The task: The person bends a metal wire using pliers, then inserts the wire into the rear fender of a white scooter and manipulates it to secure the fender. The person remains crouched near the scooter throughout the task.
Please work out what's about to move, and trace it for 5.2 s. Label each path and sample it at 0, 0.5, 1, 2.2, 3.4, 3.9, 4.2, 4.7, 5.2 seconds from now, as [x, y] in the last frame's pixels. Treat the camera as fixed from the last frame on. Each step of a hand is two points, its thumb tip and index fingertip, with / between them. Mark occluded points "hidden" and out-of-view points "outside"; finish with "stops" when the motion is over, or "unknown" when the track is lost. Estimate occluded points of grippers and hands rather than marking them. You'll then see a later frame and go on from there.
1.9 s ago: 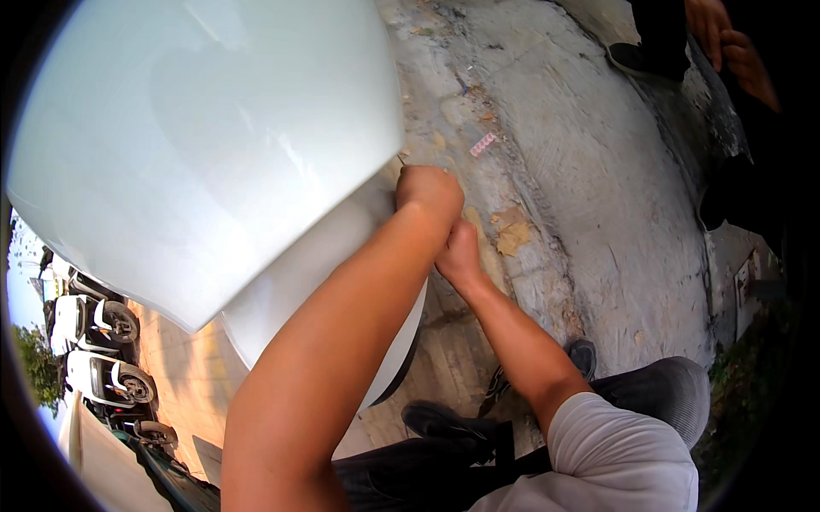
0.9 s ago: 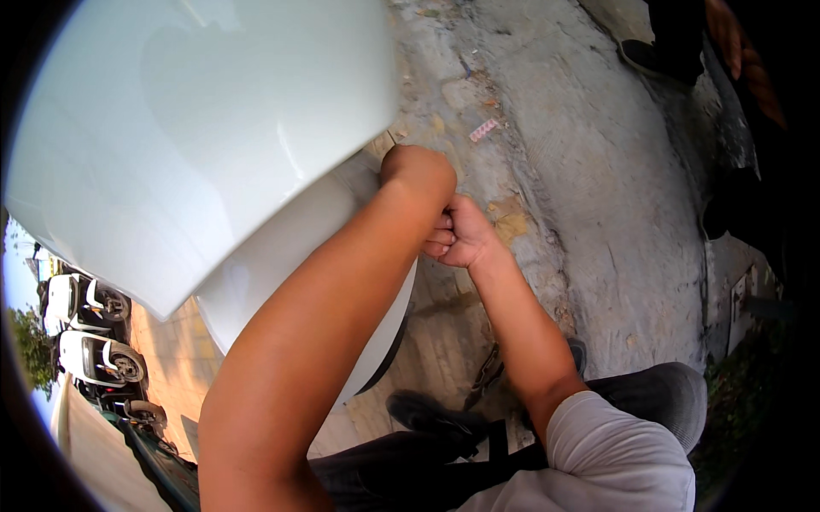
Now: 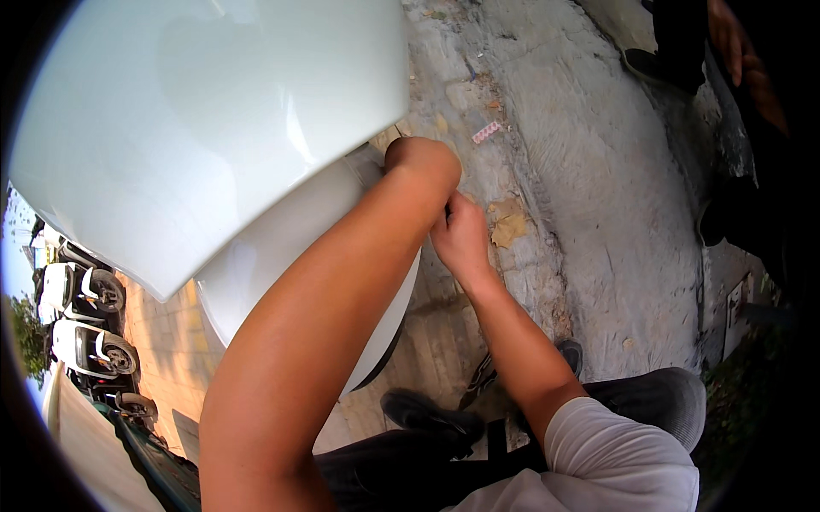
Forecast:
left hand: [421, 190]/[422, 183] [429, 187]/[429, 182] [430, 193]/[429, 185] [400, 189]/[397, 185] [421, 186]/[420, 179] [442, 193]/[440, 184] [457, 153]/[409, 134] [458, 148]/[396, 129] [462, 135]/[399, 118]
right hand: [433, 197]/[429, 207] [438, 186]/[444, 201] [431, 191]/[427, 202] [411, 206]/[413, 207] [429, 188]/[427, 198] [436, 179]/[427, 187] [438, 173]/[426, 181] [432, 195]/[428, 187] [439, 191]/[437, 183]

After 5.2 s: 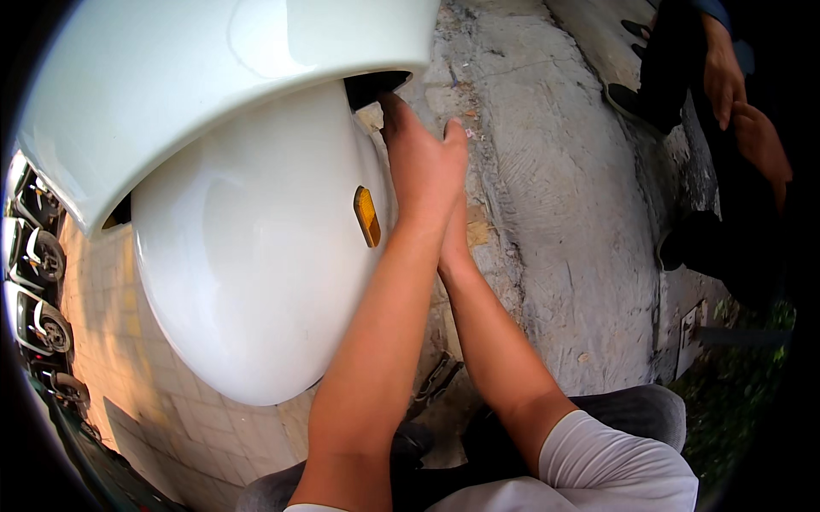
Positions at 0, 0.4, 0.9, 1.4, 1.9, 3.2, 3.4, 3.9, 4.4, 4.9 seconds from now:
bent metal wire: [396, 123] [402, 134] [404, 139] [405, 95] [407, 128] [446, 191] [433, 181] [400, 134] stops
left hand: [452, 122]/[389, 96] [475, 146]/[426, 117] [474, 145]/[417, 118] [465, 138]/[402, 108] [436, 122]/[394, 103] [442, 126]/[392, 101] [438, 129]/[401, 111] [430, 132]/[398, 116] [430, 129]/[403, 117] [433, 132]/[394, 115]
right hand: [414, 179]/[412, 172] [427, 182]/[407, 184] [408, 173]/[404, 170] [433, 190]/[423, 188] [429, 185]/[417, 190] [445, 208]/[429, 213] [436, 200]/[425, 192] [409, 186]/[401, 168] [407, 185]/[400, 168] [410, 185]/[406, 164]

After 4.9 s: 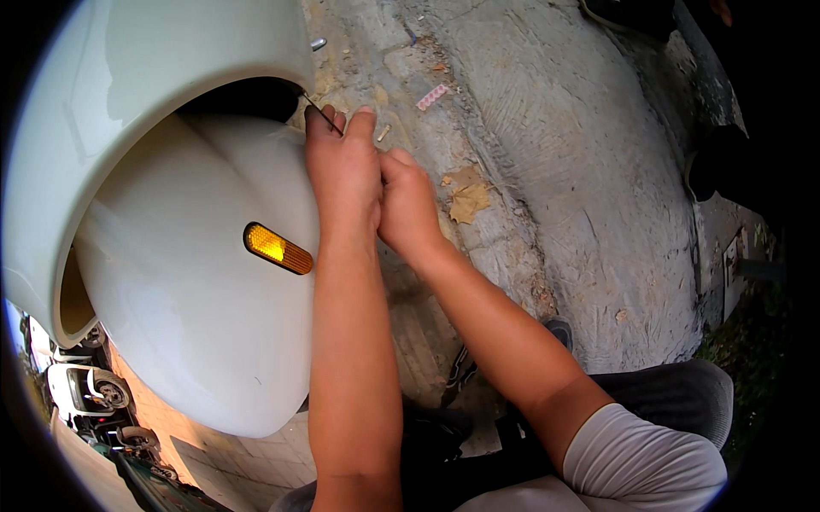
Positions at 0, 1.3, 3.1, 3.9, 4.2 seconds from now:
bent metal wire: [331, 123] [323, 117] [475, 190] [486, 198] [486, 198]
left hand: [368, 109]/[329, 102] [437, 133]/[353, 107] [519, 186]/[460, 140] [457, 448]/[451, 419] [362, 471]/[369, 467]
right hand: [368, 173]/[358, 151] [363, 170]/[359, 160] [486, 196]/[492, 183] [475, 83]/[474, 77] [58, 370]/[70, 335]

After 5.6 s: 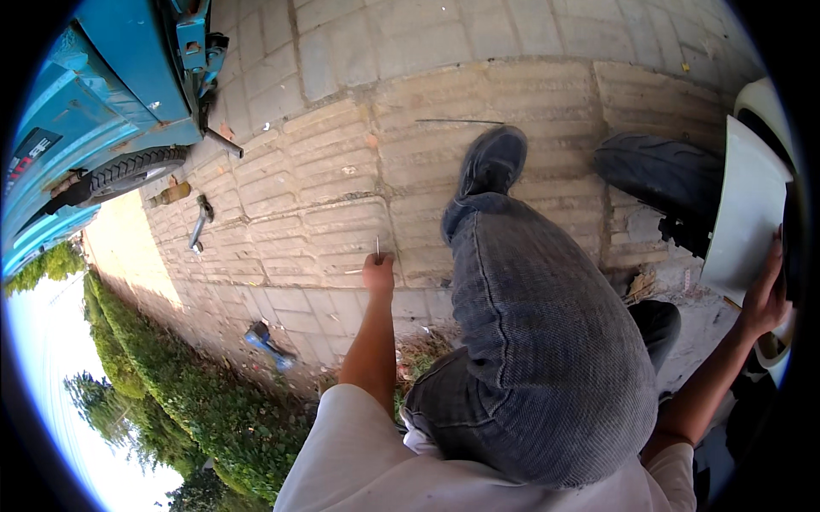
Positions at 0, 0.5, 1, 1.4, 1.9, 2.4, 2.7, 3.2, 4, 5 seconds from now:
small screwdriver: [377, 248] hidden hidden hidden hidden hidden hidden hidden [762, 370] hidden
left hand: [385, 256]/[381, 258] [432, 167]/[422, 172] [635, 36]/[616, 34] [759, 269]/[760, 285] [753, 272]/[754, 282] [751, 265]/[754, 282] [752, 259]/[752, 277] [752, 258]/[754, 278] unknown
right hand: [778, 246]/[781, 229] [763, 229]/[774, 230] unknown

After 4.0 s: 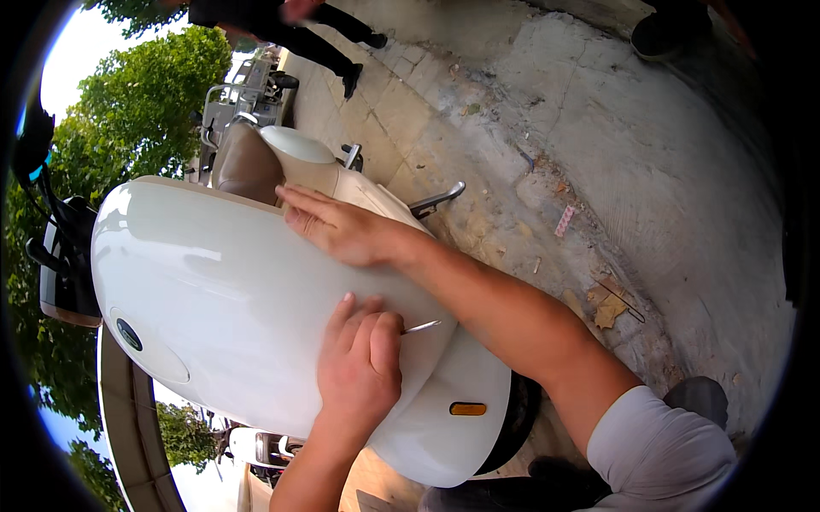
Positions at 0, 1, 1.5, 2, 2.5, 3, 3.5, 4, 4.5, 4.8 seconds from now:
small screwdriver: [420, 328] [246, 409] [359, 396] [451, 372] [513, 348] [563, 317] [547, 324] [537, 326] [525, 323] [515, 315]
left hand: [382, 333]/[390, 323] [247, 381]/[253, 372] [238, 359]/[250, 351] unknown
right hand: [296, 210]/[293, 201] [382, 222]/[368, 236] [430, 239]/[422, 248] [439, 225]/[445, 235] [477, 256]/[482, 257] [567, 344]/[569, 323] [555, 341]/[560, 324] [547, 341]/[548, 327] [532, 336]/[533, 320] [522, 325]/[522, 314]

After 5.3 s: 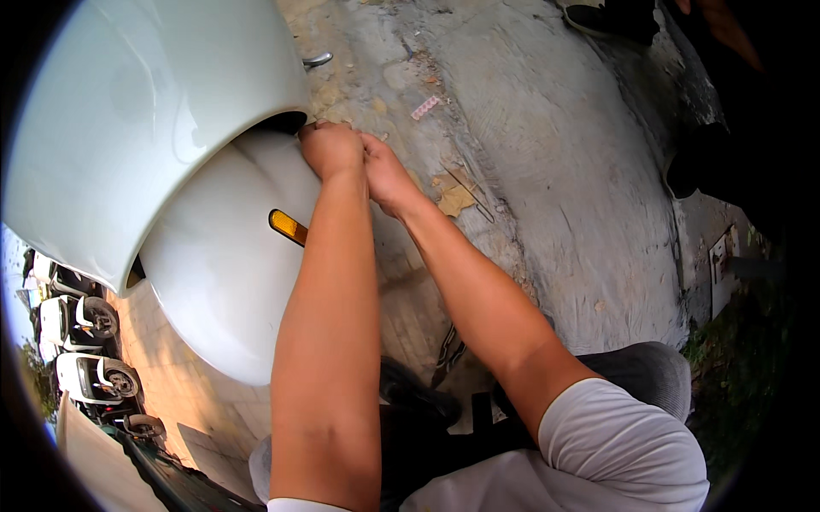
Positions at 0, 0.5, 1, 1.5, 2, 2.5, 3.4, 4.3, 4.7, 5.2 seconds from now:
left hand: [318, 120]/[322, 124] [314, 123]/[319, 125] [311, 123]/[318, 125] [318, 128]/[317, 129] [325, 150]/[322, 144] [323, 142]/[318, 137] [327, 134]/[320, 132] [327, 132]/[321, 129] [327, 132]/[321, 129] [335, 421]/[335, 394]
right hand: [339, 146]/[330, 144] [337, 145]/[325, 140] [335, 147]/[326, 144] [327, 151]/[318, 146] [321, 153]/[313, 157] [330, 152]/[325, 157] [326, 151]/[316, 148] [323, 140]/[323, 134] [328, 136]/[317, 145] [316, 136]/[317, 145]

